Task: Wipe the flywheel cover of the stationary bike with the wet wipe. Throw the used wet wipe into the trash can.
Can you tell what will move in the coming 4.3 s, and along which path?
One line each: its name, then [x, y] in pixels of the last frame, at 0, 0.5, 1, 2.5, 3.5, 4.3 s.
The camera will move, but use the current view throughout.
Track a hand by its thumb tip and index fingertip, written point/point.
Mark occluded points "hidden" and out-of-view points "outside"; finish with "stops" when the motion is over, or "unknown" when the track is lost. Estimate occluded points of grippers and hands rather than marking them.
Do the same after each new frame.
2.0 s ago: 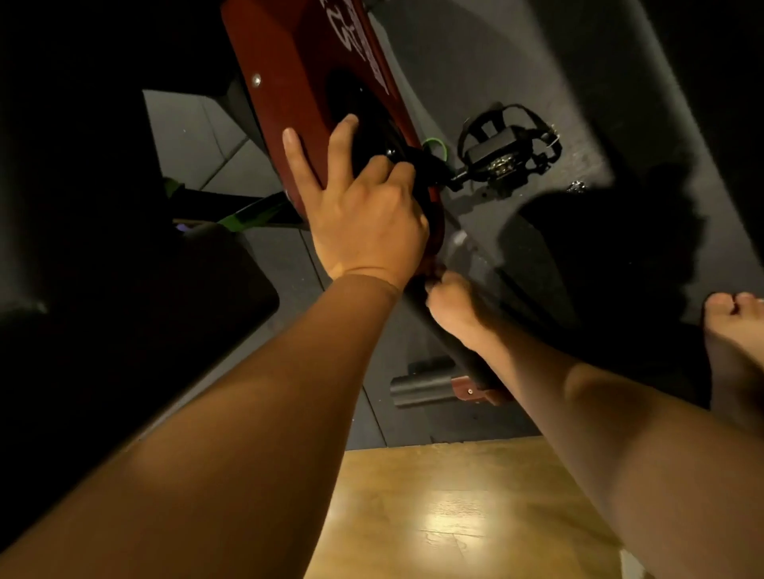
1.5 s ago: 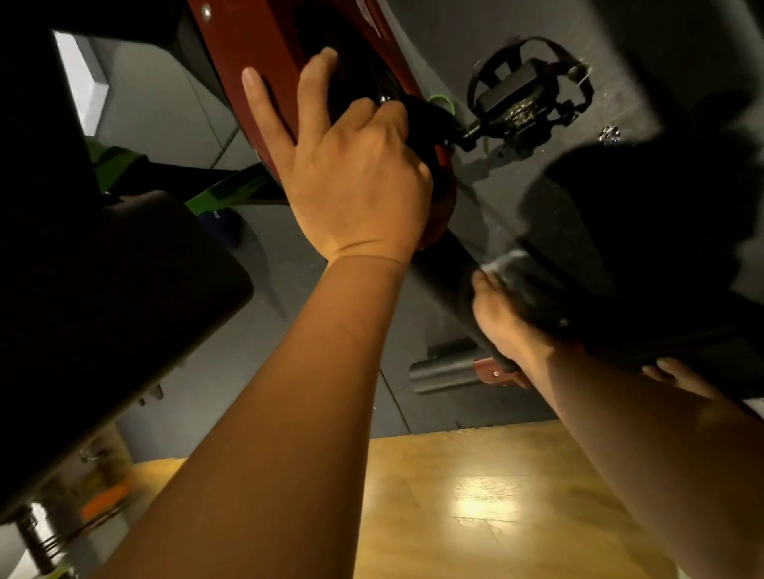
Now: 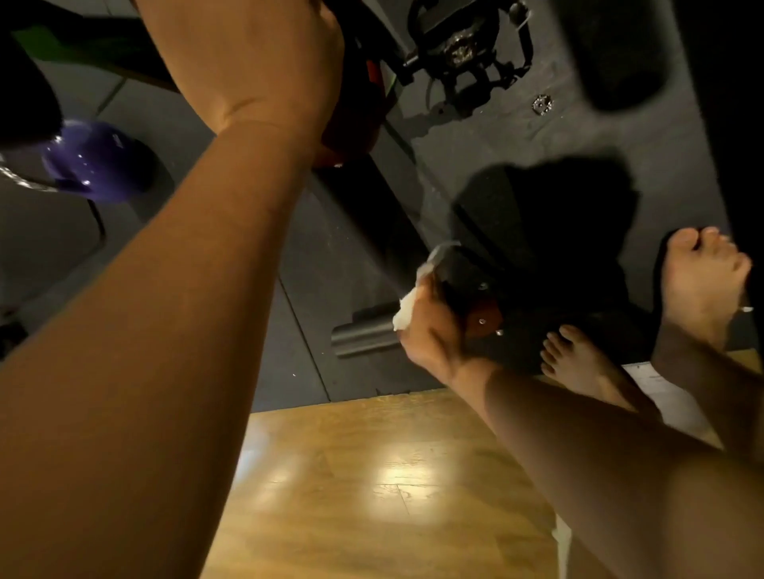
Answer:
white wet wipe: hidden [411, 223] [419, 324] [474, 333] hidden hidden

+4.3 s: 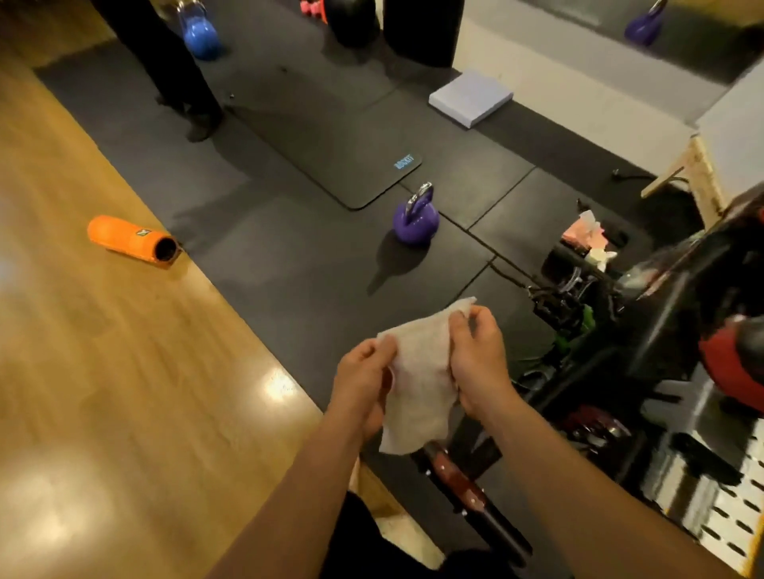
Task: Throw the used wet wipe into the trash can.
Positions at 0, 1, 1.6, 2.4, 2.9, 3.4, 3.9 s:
white wet wipe: [420, 376] [447, 74] outside outside [666, 34] [661, 53] [658, 93]
left hand: [394, 338]/[405, 346] [438, 63]/[438, 47] outside outside [683, 14]/[690, 14] [676, 41]/[669, 43] [678, 86]/[671, 88]
right hand: [460, 307]/[450, 312] [470, 65]/[470, 56] outside outside [694, 36]/[682, 44] [681, 61]/[671, 70] [673, 103]/[660, 116]

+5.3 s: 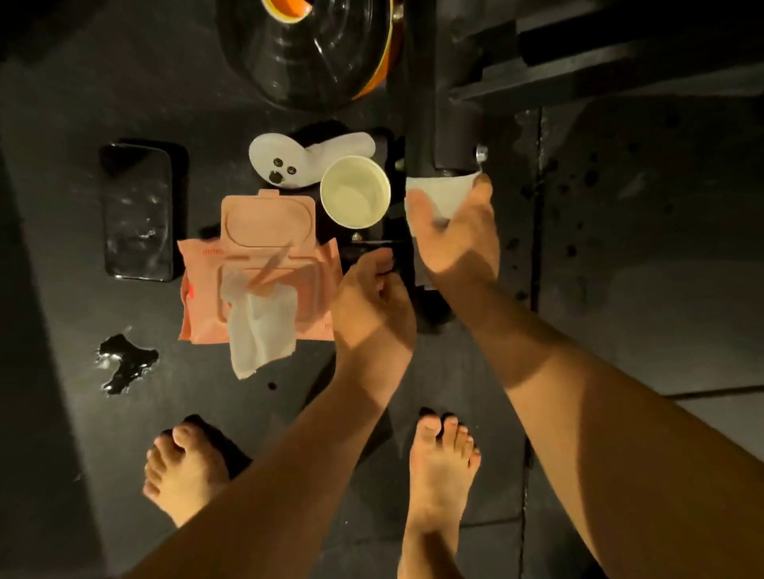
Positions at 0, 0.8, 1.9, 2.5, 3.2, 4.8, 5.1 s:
white wet wipe: [442, 198] [412, 210] outside outside outside hidden outside
left hand: [387, 243]/[387, 221] [405, 243]/[408, 224] [482, 264]/[472, 185] [489, 253]/[491, 198] [483, 260]/[476, 188] unknown
right hand: [409, 192]/[464, 174] [419, 201]/[414, 156] outside outside [430, 38]/outside unknown

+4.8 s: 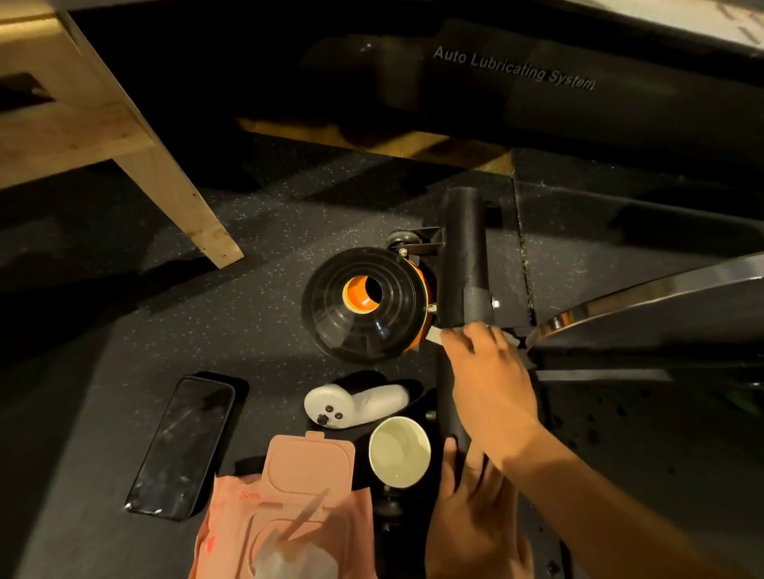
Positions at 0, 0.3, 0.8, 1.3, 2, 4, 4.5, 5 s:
white wet wipe: hidden [484, 280] [474, 287] [473, 256] [508, 406] hidden [498, 533] [466, 383]

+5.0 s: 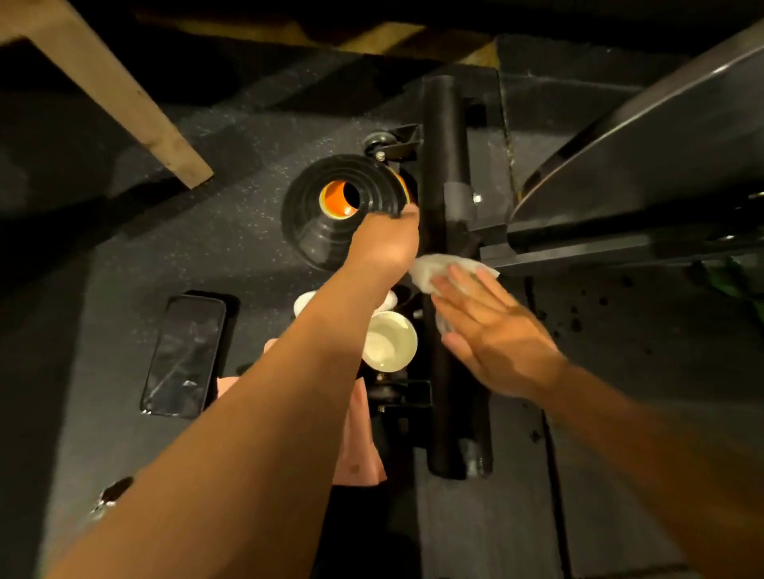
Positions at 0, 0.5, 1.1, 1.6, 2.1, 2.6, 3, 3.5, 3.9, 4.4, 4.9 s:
white wet wipe: [448, 276] [445, 371] hidden hidden hidden hidden hidden hidden hidden hidden hidden
left hand: [415, 201]/[415, 234] [372, 223]/[386, 248] unknown
right hand: [445, 328]/[435, 294] [440, 422]/[423, 398] unknown

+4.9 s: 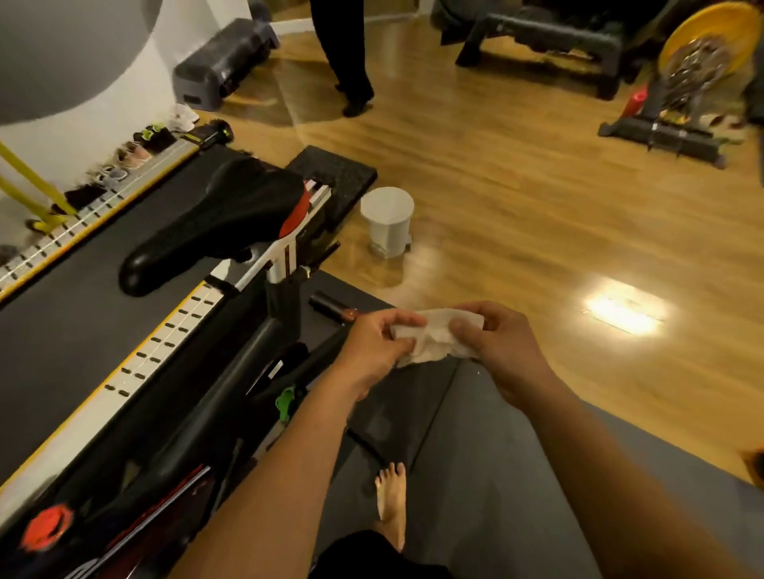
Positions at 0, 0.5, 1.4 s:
white wet wipe: [436, 334] [382, 246] [387, 234]
left hand: [414, 342]/[426, 322] [357, 253]/[365, 242] [359, 241]/[350, 236]
right hand: [452, 323]/[448, 314] [388, 221]/[380, 228] [384, 225]/[380, 229]

